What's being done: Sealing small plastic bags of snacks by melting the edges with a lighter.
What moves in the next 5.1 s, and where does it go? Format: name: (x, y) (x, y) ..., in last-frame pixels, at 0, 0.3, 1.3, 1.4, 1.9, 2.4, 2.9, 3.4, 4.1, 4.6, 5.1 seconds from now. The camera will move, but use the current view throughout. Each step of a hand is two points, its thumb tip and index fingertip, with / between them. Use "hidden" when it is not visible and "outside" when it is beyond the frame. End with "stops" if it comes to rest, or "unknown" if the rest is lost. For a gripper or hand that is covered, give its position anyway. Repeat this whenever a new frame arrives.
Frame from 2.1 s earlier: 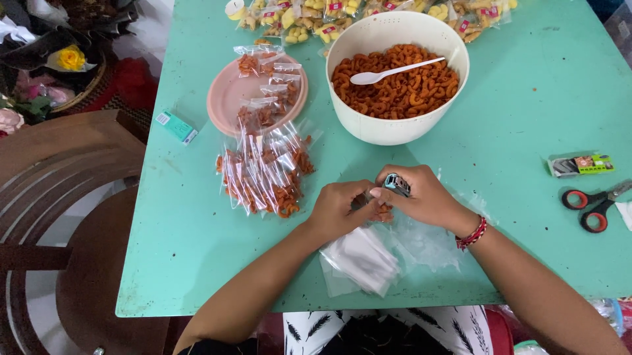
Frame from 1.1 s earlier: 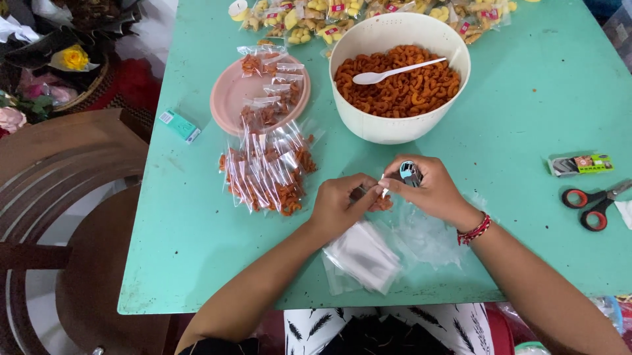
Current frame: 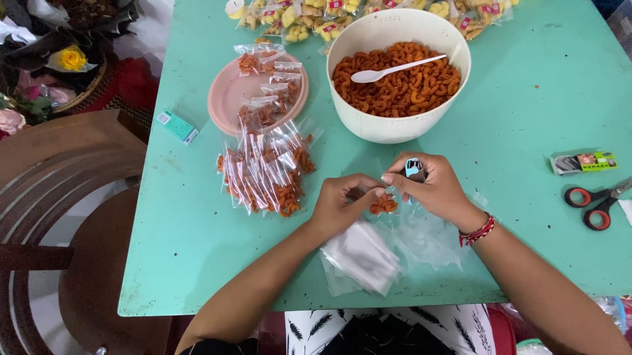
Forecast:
small light-blue stapler: (415, 171) (415, 170) (416, 170) (416, 169) (416, 170) (419, 168) (416, 171) (410, 170) (400, 177) stops
left hand: (382, 191)/(385, 189) (378, 188)/(381, 185) (376, 180)/(377, 174) (372, 176)/(379, 173) (371, 177)/(380, 168) (372, 178)/(384, 164) (369, 177)/(381, 175) (373, 182)/(385, 174) (380, 188)/(383, 181) stops

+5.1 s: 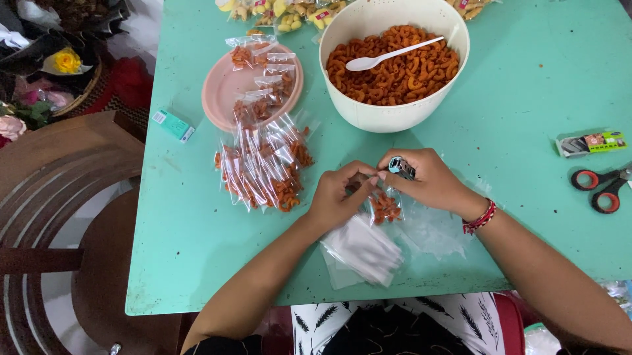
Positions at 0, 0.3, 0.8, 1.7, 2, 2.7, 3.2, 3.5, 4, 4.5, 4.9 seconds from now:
small clear bag of orange snacks: (385, 202) (385, 202) (384, 197) (384, 192) (385, 188) (382, 183) (381, 181) (380, 182) (381, 180) (379, 178) (377, 175)
small light-blue stapler: (400, 168) (400, 166) (404, 164) (409, 161) (410, 161) (412, 161) (418, 157) stops
left hand: (380, 179)/(383, 175) (379, 179)/(383, 173) (371, 170)/(381, 168) (373, 170)/(376, 169) (371, 169)/(373, 158) (373, 168)/(375, 170) (372, 166)/(374, 166) (368, 160)/(376, 163) (371, 166)/(374, 160) (369, 164)/(372, 159) (369, 162)/(370, 156)
right hand: (381, 174)/(377, 172) (379, 172)/(379, 171) (381, 172)/(380, 165) (381, 168)/(377, 161) (381, 169)/(377, 160) (383, 172)/(380, 162) (388, 162)/(386, 163) (387, 161)/(386, 162) (388, 160)/(384, 159) (386, 167)/(383, 158) (389, 161)/(383, 157)

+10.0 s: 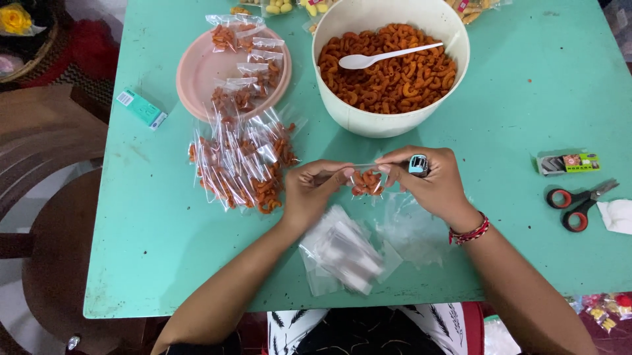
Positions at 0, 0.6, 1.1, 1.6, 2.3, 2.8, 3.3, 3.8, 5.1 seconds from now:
small clear bag of orange snacks: (366, 181) (365, 185) (366, 195) (366, 202) (368, 205) (370, 208) (374, 212) (378, 215) (384, 219)
small light-blue stapler: (418, 167) (416, 169) (464, 160) (401, 173) (439, 160) (399, 178) (398, 175) (398, 178) (405, 178)
left hand: (353, 169)/(353, 165) (358, 176)/(355, 168) (357, 189)/(357, 180) (357, 194)/(355, 193) (360, 201)/(356, 197) (362, 203)/(355, 202) (366, 208)/(360, 204) (368, 212)/(362, 208) (371, 216)/(365, 210)
right hand: (380, 168)/(378, 161) (379, 170)/(375, 162) (464, 131)/(467, 138) (415, 150)/(406, 155) (469, 138)/(457, 136) (407, 161)/(411, 152) (416, 147)/(409, 148) (415, 148)/(402, 154) (419, 150)/(404, 156)

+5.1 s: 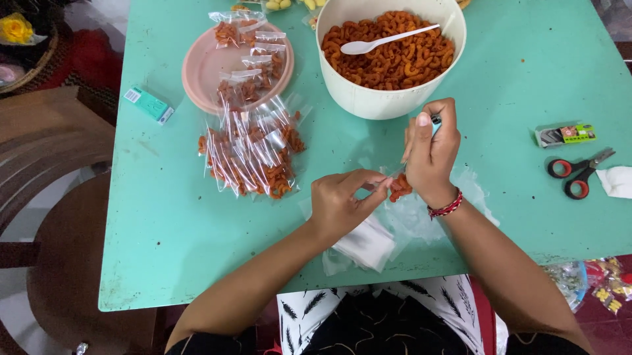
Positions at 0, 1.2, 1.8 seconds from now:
small light-blue stapler: (419, 144) (410, 151) (409, 156)
right hand: (431, 115)/(416, 124) (421, 122)/(409, 134) (427, 126)/(417, 132)

